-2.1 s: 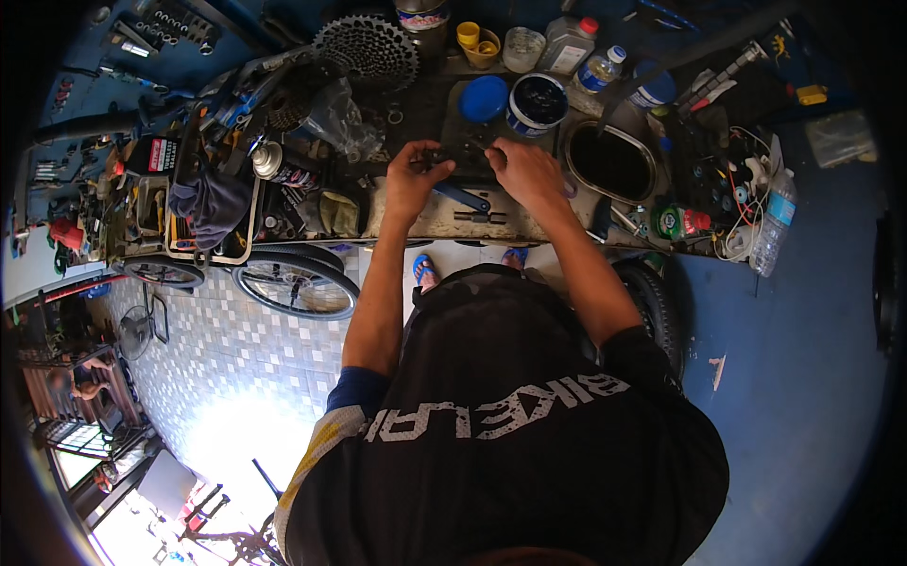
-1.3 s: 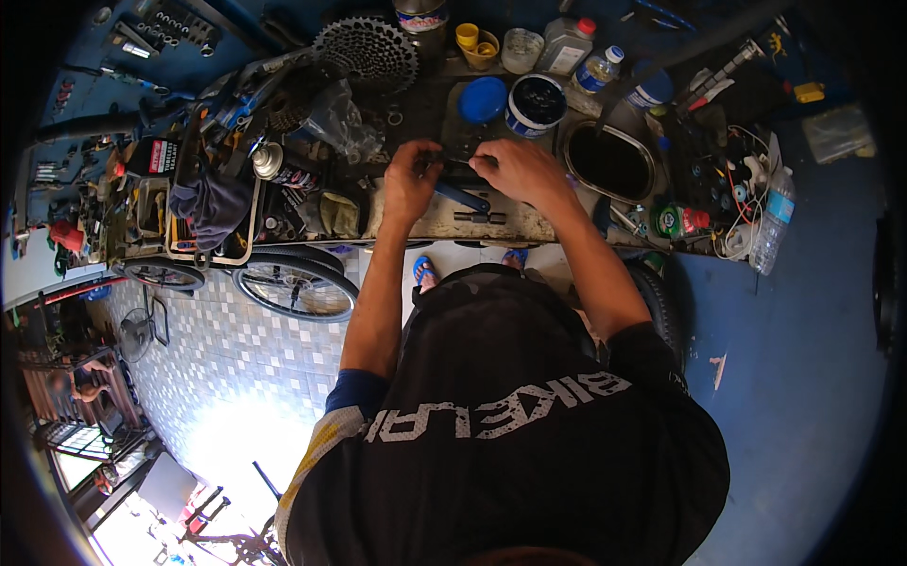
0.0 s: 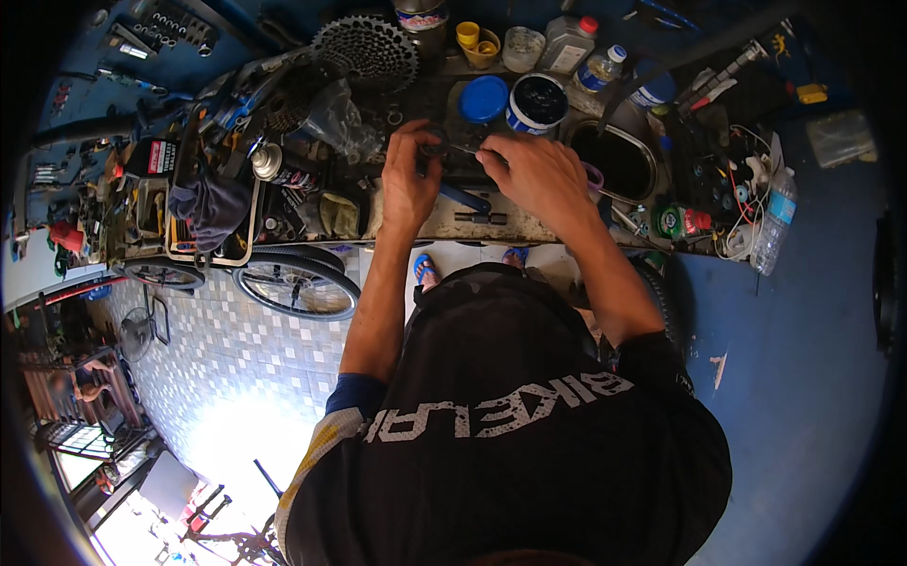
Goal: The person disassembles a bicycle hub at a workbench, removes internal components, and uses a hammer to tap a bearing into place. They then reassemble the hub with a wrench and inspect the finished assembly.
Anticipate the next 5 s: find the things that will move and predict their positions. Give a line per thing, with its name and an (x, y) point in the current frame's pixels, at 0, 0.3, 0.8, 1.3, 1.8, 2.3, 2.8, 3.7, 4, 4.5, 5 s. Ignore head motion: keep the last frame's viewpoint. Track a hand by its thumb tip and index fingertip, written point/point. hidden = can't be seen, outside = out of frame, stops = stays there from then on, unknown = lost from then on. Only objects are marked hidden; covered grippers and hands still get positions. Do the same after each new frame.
left hand: (432, 154)/(430, 137) (430, 159)/(432, 142) (436, 169)/(439, 148) (438, 166)/(445, 147) (435, 163)/(438, 142) (440, 158)/(433, 133) (445, 169)/(444, 144) (444, 167)/(434, 144) (444, 159)/(432, 136) (441, 167)/(439, 142) (441, 159)/(432, 139)

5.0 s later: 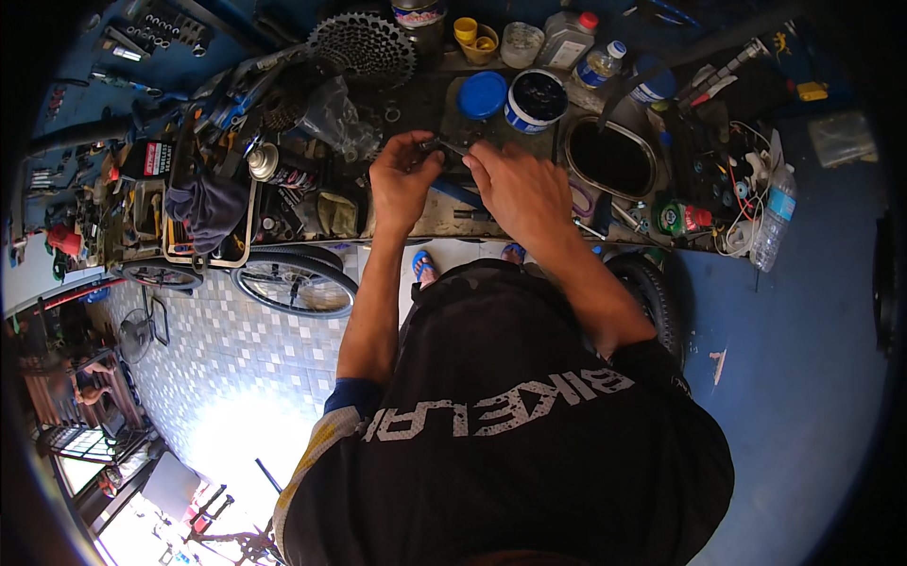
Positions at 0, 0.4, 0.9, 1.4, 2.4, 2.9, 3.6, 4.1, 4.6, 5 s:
black freehub body: (425, 149) (424, 150) (426, 165) (426, 150) (446, 150) (399, 159) (416, 153) (421, 152) (416, 145) (422, 153)
scissor blade with purple handle: (496, 170) (501, 166) (500, 168) (489, 165) (510, 163) (539, 168) (498, 161) (502, 161) (488, 173) (501, 158)
left hand: (439, 157)/(429, 137) (436, 161)/(427, 139) (439, 168)/(434, 147) (440, 157)/(432, 138) (455, 159)/(447, 140) (422, 159)/(407, 138) (433, 165)/(417, 136) (434, 161)/(421, 135) (432, 153)/(413, 135) (431, 155)/(423, 132)
right hand: (470, 163)/(483, 161) (479, 160)/(489, 161) (478, 163)/(490, 167) (472, 163)/(484, 160) (481, 153)/(488, 156) (510, 160)/(517, 155) (468, 162)/(478, 157) (467, 158)/(482, 162) (461, 162)/(474, 161) (467, 156)/(480, 158)

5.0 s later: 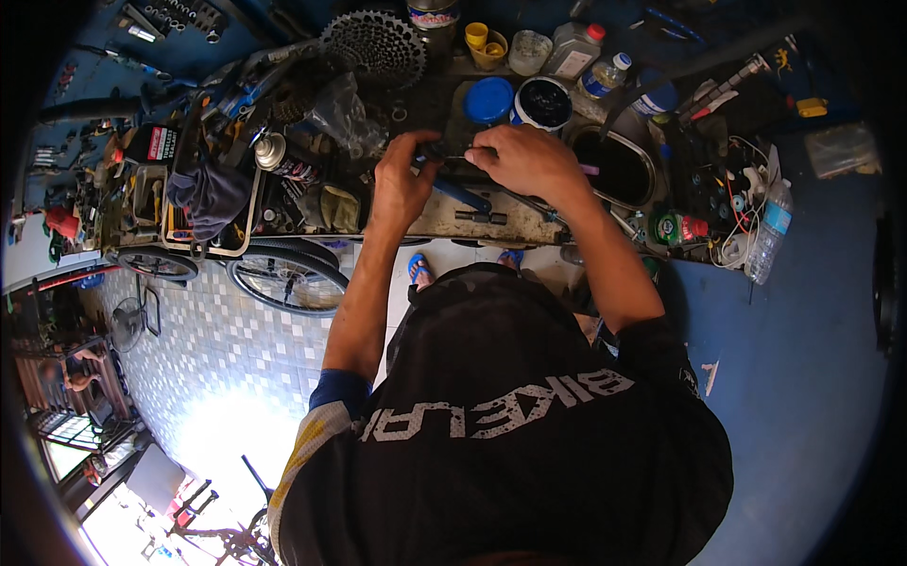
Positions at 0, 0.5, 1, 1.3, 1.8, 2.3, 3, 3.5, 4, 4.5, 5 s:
black freehub body: (428, 153) (425, 148) (421, 150) (419, 154) (420, 151) (424, 152) (423, 152) (456, 152) (426, 150) (401, 158) (354, 194)
scissor blade with purple handle: (506, 161) (493, 174) (502, 161) (501, 159) (501, 154) (497, 169) (499, 171) (516, 175) (529, 173) (548, 166) (529, 161)
left hand: (437, 155)/(430, 132) (443, 154)/(424, 138) (440, 156)/(421, 135) (440, 158)/(423, 133) (440, 155)/(423, 129) (438, 157)/(422, 136) (439, 155)/(420, 135) (465, 162)/(450, 141) (436, 165)/(422, 135) (407, 175)/(388, 141) (362, 211)/(342, 180)
right hand: (472, 158)/(484, 161) (460, 160)/(475, 160) (470, 154)/(486, 154) (472, 154)/(485, 156) (472, 151)/(486, 155) (462, 159)/(475, 161) (465, 155)/(477, 156) (490, 161)/(498, 165) (513, 168)/(522, 165) (543, 173)/(549, 155) (531, 164)/(532, 150)

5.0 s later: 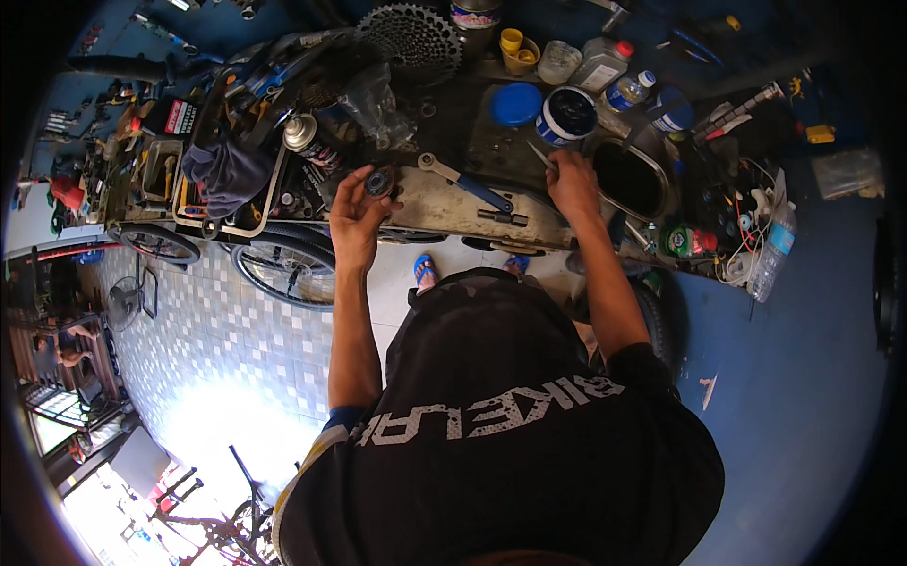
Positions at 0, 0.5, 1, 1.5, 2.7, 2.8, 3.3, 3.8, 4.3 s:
black freehub body: (380, 183) (365, 209) (391, 193) (440, 188) (429, 198) (427, 197) (405, 183) (420, 197) (411, 189)
slotted steel bearing puller: (502, 216) (502, 216) (502, 216) (502, 216) (476, 202) (474, 200) (449, 197) (465, 195) (458, 208)
left hand: (387, 200)/(369, 168) (372, 221)/(361, 198) (392, 206)/(385, 177) (441, 203)/(432, 167) (430, 218)/(426, 177) (431, 216)/(427, 174) (418, 194)/(416, 158) (462, 207)/(443, 171) (446, 201)/(444, 173)
right hand: (552, 170)/(554, 157) (515, 198)/(516, 186) (490, 260)/(493, 247) (526, 261)/(530, 248) (476, 216)/(480, 189) (474, 213)/(478, 188) (450, 209)/(439, 193) (481, 196)/(459, 184) (473, 206)/(445, 203)

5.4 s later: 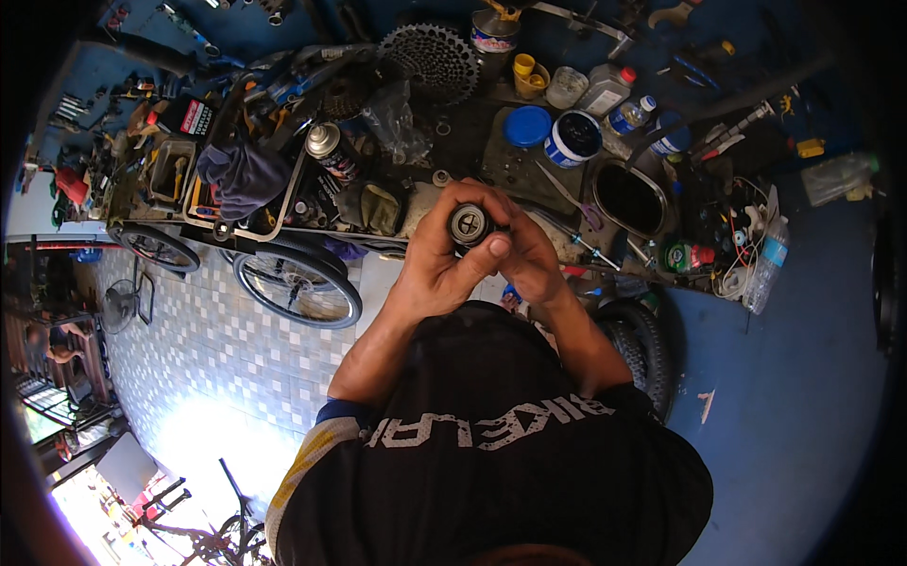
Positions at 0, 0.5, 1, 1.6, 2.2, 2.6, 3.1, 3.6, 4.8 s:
black freehub body: (469, 224) (437, 186) (430, 182) (466, 214) (462, 219) (466, 220) (469, 221) (437, 197) (434, 197)
slotted steel bearing puller: hidden (473, 223) (466, 213) hidden hidden hidden hidden (480, 240) (477, 232)
left hand: (505, 238)/(497, 214) (426, 184)/(462, 181) (396, 152)/(434, 157) (507, 228)/(495, 195) (502, 234)/(489, 203) (504, 236)/(489, 207) (512, 241)/(496, 203) (464, 210)/(472, 190) (464, 201)/(465, 182)
right hand: (493, 249)/(467, 189) (482, 251)/(460, 203) (448, 231)/(459, 198) (473, 251)/(480, 176) (487, 258)/(472, 183) (504, 248)/(463, 194) (503, 249)/(471, 191) (481, 264)/(462, 187) (470, 246)/(474, 215)

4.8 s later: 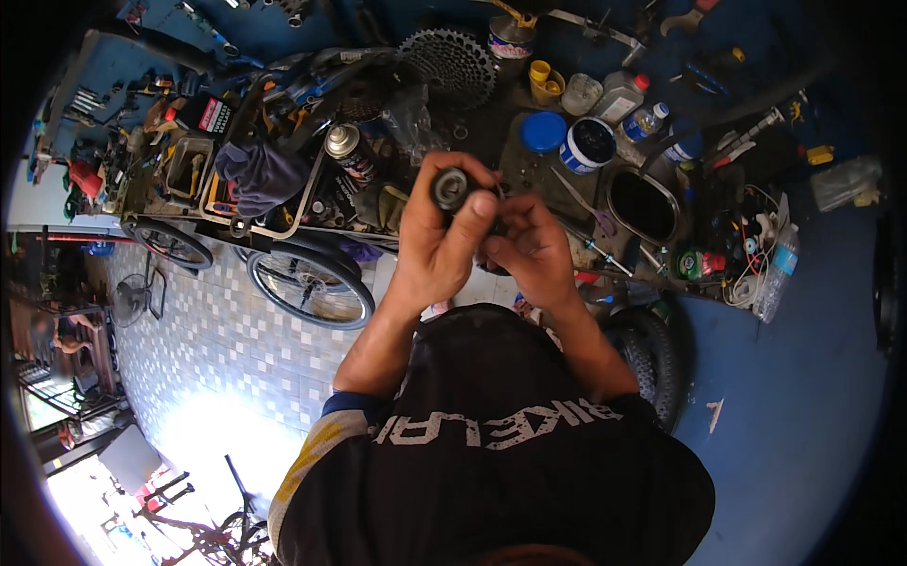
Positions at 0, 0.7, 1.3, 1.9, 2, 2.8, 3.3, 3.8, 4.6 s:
black freehub body: (452, 190) (477, 206) (475, 200) (458, 196) (442, 187) (420, 256) (418, 239) (407, 249) (339, 231)
left hand: (481, 194)/(481, 176) (520, 230)/(498, 185) (513, 219)/(500, 184) (486, 218)/(490, 197) (449, 194)/(475, 186) (407, 265)/(441, 273) (439, 280)/(447, 222) (415, 265)/(412, 256) (359, 236)/(343, 219)
right hand: (485, 240)/(489, 210) (513, 224)/(472, 199) (522, 216)/(471, 214) (514, 217)/(486, 248) (509, 213)/(483, 228) (489, 231)/(470, 267) (434, 239)/(467, 224) (392, 259)/(434, 236) (326, 215)/(354, 221)

